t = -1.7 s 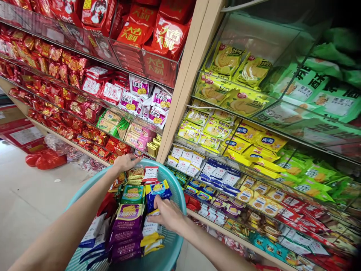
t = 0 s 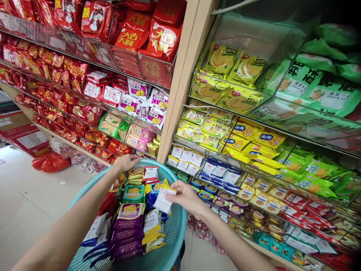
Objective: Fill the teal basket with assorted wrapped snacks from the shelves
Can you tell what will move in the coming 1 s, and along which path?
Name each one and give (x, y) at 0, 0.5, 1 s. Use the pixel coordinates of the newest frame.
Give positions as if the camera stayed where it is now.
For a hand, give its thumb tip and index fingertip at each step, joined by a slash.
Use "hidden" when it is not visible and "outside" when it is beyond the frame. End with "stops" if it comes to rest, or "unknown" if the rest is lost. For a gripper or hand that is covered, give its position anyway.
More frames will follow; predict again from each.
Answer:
teal plastic basket: (128, 223) (126, 227) (110, 232)
white and yellow snack packet: (164, 200) (149, 227) (136, 237)
left hand: (142, 157)/(136, 161) (142, 159)/(136, 161) (136, 164)/(131, 167)
right hand: (165, 196)/(171, 190) (146, 219)/(155, 207) unknown

